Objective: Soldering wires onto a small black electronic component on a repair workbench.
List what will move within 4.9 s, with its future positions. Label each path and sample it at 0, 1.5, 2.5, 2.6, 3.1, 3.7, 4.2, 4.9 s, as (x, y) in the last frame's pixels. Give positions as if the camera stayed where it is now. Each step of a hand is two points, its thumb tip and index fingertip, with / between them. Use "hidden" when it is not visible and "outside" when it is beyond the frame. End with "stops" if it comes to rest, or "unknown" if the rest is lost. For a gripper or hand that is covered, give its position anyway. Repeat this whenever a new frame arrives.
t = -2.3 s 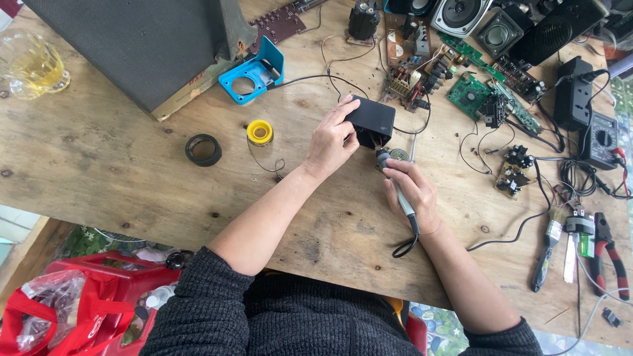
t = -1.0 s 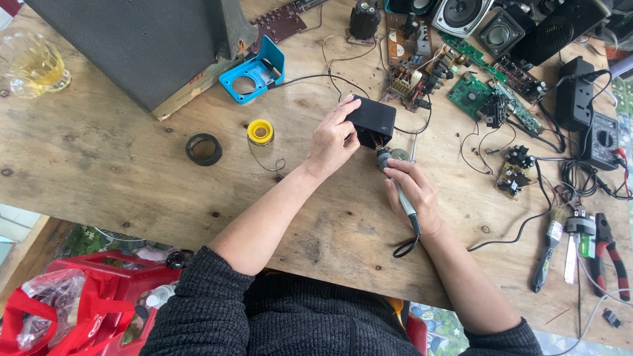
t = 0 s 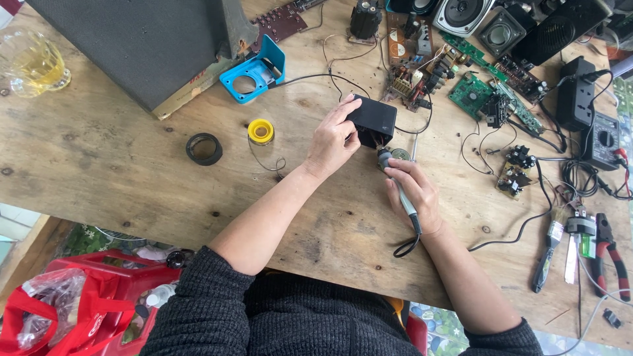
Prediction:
grey soldering iron: (401, 192) (401, 192) (404, 192) (404, 192) (403, 192) (401, 191) (403, 198) (407, 204)
right hand: (388, 177)/(385, 169) (388, 177)/(384, 169) (391, 179)/(387, 169) (391, 179)/(387, 169) (390, 179)/(386, 169) (388, 180)/(386, 170) (389, 187)/(388, 173) (399, 202)/(393, 190)

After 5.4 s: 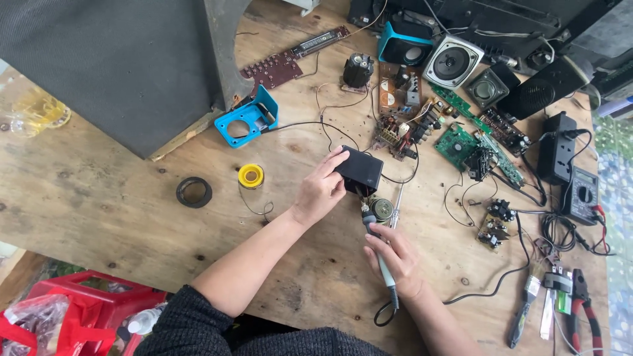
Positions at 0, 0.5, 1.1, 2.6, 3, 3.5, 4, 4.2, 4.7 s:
grey soldering iron: (380, 252) (379, 247) (378, 248) (380, 236) stops
left hand: (338, 176)/(337, 187) (342, 174)/(342, 175) stops
right hand: (367, 247)/(369, 238) (366, 239)/(366, 233) (366, 236)/(364, 231) (368, 225)/(367, 218) (368, 224)/(367, 216) (366, 223)/(366, 215) (368, 224)/(368, 214) (370, 224)/(372, 213) (371, 224)/(372, 210)

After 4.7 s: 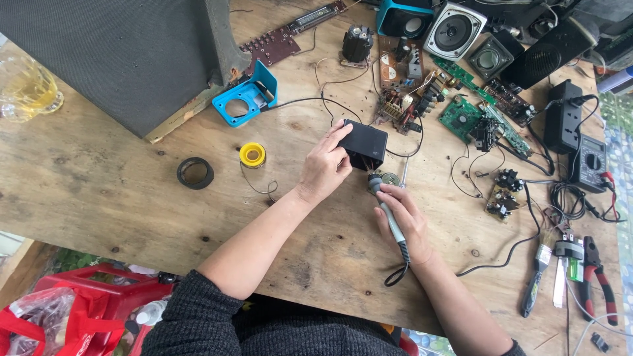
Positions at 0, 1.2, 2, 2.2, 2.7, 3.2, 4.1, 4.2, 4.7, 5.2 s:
grey soldering iron: (389, 215) (391, 212) (372, 209) (369, 206) (364, 208) (350, 213) stops
right hand: (377, 206)/(378, 193) (379, 204)/(379, 192) (365, 206)/(368, 191) (373, 206)/(365, 190) (376, 210)/(359, 196) (366, 225)/(348, 214) (266, 273)/(260, 255) (275, 254)/(275, 239) (277, 256)/(275, 243) (267, 271)/(264, 258)

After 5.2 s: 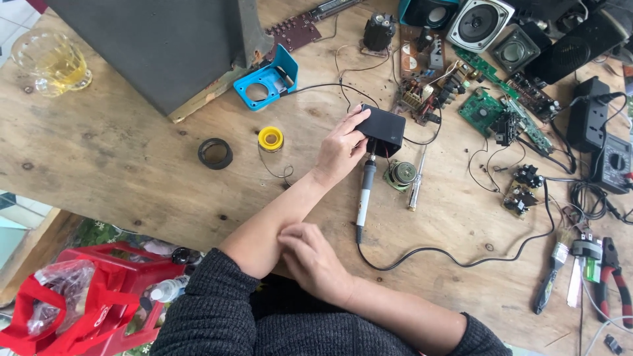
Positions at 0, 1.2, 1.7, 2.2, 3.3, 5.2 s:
grey soldering iron: (365, 196) (396, 203) (407, 190) (411, 192) stops
right hand: (284, 250)/(282, 237) (385, 206)/(383, 201) (394, 191)/(389, 193) (400, 187)/(393, 185) stops

